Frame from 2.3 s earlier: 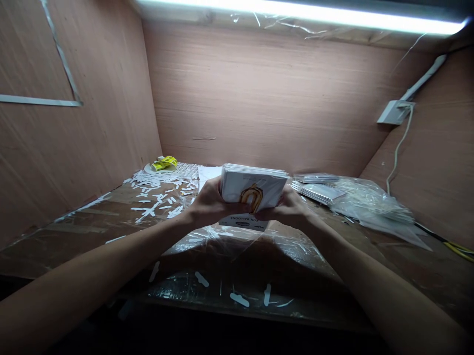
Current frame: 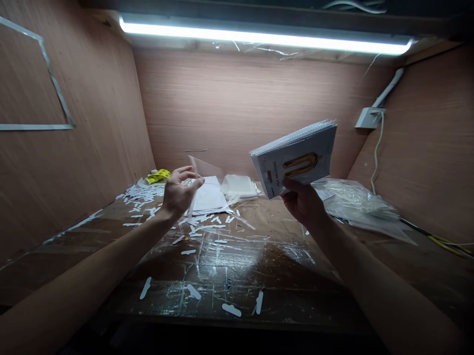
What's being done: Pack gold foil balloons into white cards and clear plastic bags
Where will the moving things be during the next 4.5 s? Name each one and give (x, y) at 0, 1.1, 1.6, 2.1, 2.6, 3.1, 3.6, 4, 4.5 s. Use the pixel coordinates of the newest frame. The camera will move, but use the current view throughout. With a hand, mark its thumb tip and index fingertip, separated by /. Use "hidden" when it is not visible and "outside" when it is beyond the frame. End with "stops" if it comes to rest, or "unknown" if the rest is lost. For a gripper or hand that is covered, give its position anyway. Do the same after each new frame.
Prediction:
stack of white carded gold balloon packs: (295, 160) (289, 162) (306, 162) (276, 238) (265, 229) (270, 201) (272, 210) (262, 217) (263, 219)
clear plastic bag: (211, 185) (201, 163) (212, 216) (266, 229) (257, 224) (258, 202) (259, 208) (251, 213) (252, 216)
left hand: (204, 179)/(201, 180) (196, 170)/(195, 172) (223, 199)/(223, 200) (241, 214)/(241, 218) (231, 213)/(236, 211) (195, 200)/(223, 184) (227, 214)/(229, 195) (234, 226)/(237, 196) (232, 226)/(235, 192)
right hand: (283, 182)/(289, 164) (277, 188)/(282, 174) (279, 192)/(286, 175) (285, 222)/(262, 223) (271, 216)/(255, 211) (268, 196)/(266, 198) (269, 202)/(267, 207) (263, 209)/(259, 199) (266, 204)/(259, 201)

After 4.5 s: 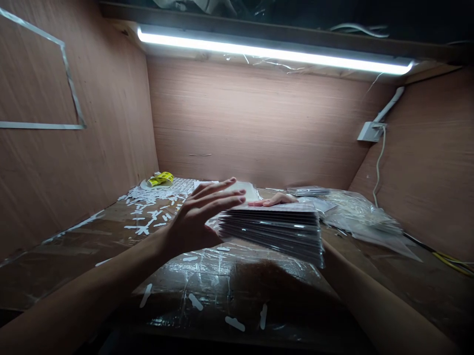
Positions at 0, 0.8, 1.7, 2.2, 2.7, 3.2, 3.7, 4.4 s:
stack of white carded gold balloon packs: (273, 229) (262, 230) (255, 236) (253, 223) (239, 222) (239, 224) (240, 224) (245, 224)
clear plastic bag: (263, 225) (238, 192) (248, 182) (257, 172) (259, 163) (267, 164) stops
left hand: (240, 234)/(246, 199) (235, 235)/(251, 232) (239, 247)/(250, 252) (242, 216)/(231, 185) (241, 221)/(240, 214) (245, 224)/(242, 218) stops
right hand: (276, 213)/(267, 210) (269, 221)/(262, 201) (264, 229)/(254, 197) (262, 225)/(262, 186) (260, 205)/(259, 196) (252, 209)/(245, 205) (252, 211)/(241, 204) (305, 199)/(306, 185)

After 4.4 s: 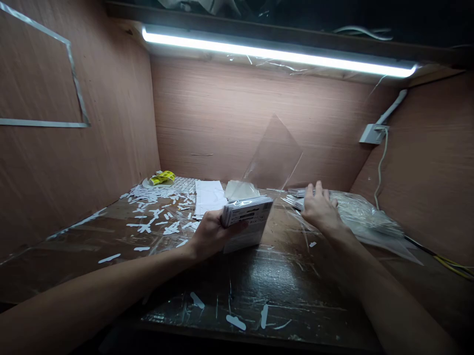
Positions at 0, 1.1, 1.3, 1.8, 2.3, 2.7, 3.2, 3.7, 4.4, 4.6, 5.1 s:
stack of white carded gold balloon packs: (246, 223) (237, 225) (237, 227) (242, 228) (243, 222) (240, 215) (240, 216) (231, 208) (232, 208) (232, 206) (235, 205)
clear plastic bag: (271, 166) (268, 164) (268, 164) (270, 163) (266, 164) (247, 160) (238, 162) (219, 164) (221, 152) (220, 151) (222, 147)
left hand: (246, 224)/(245, 219) (246, 224)/(239, 227) (236, 218)/(242, 221) (238, 218)/(238, 226) (238, 216)/(242, 221) (230, 213)/(245, 225) (241, 210)/(245, 222) (234, 194)/(231, 210) (232, 203)/(235, 208) (227, 191)/(231, 205) (227, 189)/(233, 186)
right hand: (306, 199)/(307, 186) (245, 214)/(235, 205) (248, 212)/(238, 205) (253, 210)/(243, 206) (244, 223)/(243, 228) (230, 231)/(241, 216) (239, 229)/(232, 204) (238, 231)/(228, 211) (238, 231)/(228, 210) (238, 230)/(230, 212) (233, 222)/(231, 204)

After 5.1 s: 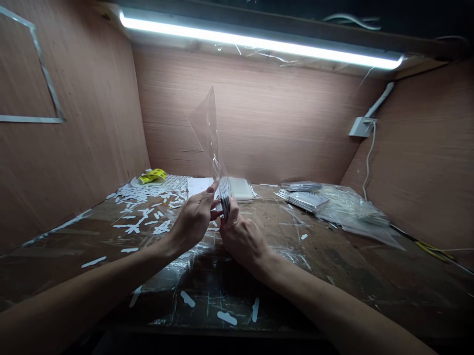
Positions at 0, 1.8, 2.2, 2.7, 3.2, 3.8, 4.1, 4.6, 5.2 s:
stack of white carded gold balloon packs: (226, 202) (233, 209) (235, 210) (233, 212) (236, 225) (242, 223) (244, 218) (252, 188) (247, 190)
clear plastic bag: (209, 143) hidden (202, 203) (199, 193) (218, 202) (219, 196) (220, 197) (217, 191) (230, 198)
right hand: (224, 219)/(222, 201) (237, 213)/(238, 205) (238, 212)/(238, 205) (242, 213)/(239, 205) (247, 226)/(241, 214) (253, 225)/(248, 215) (254, 220)/(249, 211) (259, 203)/(265, 202) (259, 205)/(257, 196)

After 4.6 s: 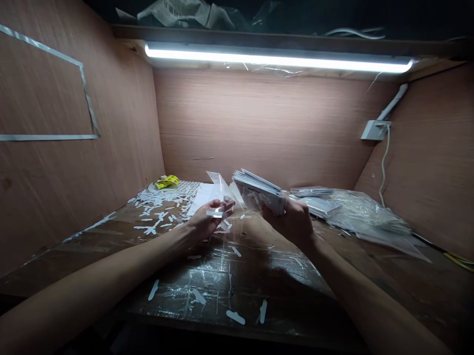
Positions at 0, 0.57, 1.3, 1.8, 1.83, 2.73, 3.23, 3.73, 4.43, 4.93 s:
stack of white carded gold balloon packs: (259, 193) (254, 195) (262, 189) (242, 204) (239, 206) (237, 217) (239, 223) (239, 231) (243, 231) (237, 220)
clear plastic bag: (226, 195) (238, 202) (217, 183) (217, 199) (217, 201) (218, 254) stops
left hand: (225, 209)/(220, 202) (225, 222)/(229, 213) (213, 196)/(213, 191) unknown
right hand: (266, 207)/(272, 206) (266, 209)/(264, 201) (271, 205)/(271, 194) (254, 221)/(250, 209) (254, 221)/(248, 210) (278, 193)/(278, 187) (271, 200)/(268, 203) (262, 204)/(259, 201) (252, 211)/(245, 193) (245, 221)/(242, 210)

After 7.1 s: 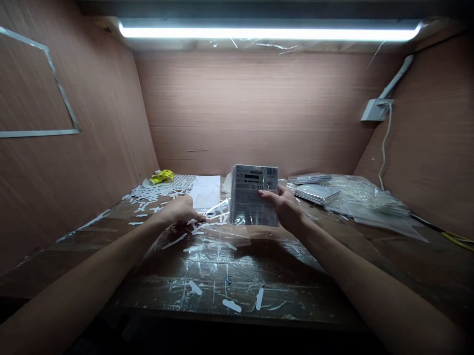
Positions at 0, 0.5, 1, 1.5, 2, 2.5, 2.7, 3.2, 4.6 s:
stack of white carded gold balloon packs: (255, 195) (248, 203) (247, 211) (239, 225) (235, 242) (254, 247) (245, 254) (243, 256) (244, 221)
clear plastic bag: (211, 219) (205, 222) (204, 181) (191, 182) (187, 177) (186, 174) (191, 175) (196, 166) (219, 171)
left hand: (203, 222)/(193, 214) (202, 226)/(188, 217) (197, 181)/(197, 186) (201, 175)/(194, 169) (204, 174)/(201, 169) (204, 178)/(203, 173) (207, 183)/(209, 177) (209, 186)/(216, 183) (215, 184)/(224, 173)
right hand: (259, 191)/(259, 189) (251, 200)/(251, 196) (249, 205)/(247, 202) (245, 218)/(239, 212) (243, 229)/(233, 224) (268, 239)/(256, 228) (259, 243)/(247, 236) (253, 245)/(237, 238) (252, 216)/(245, 208)

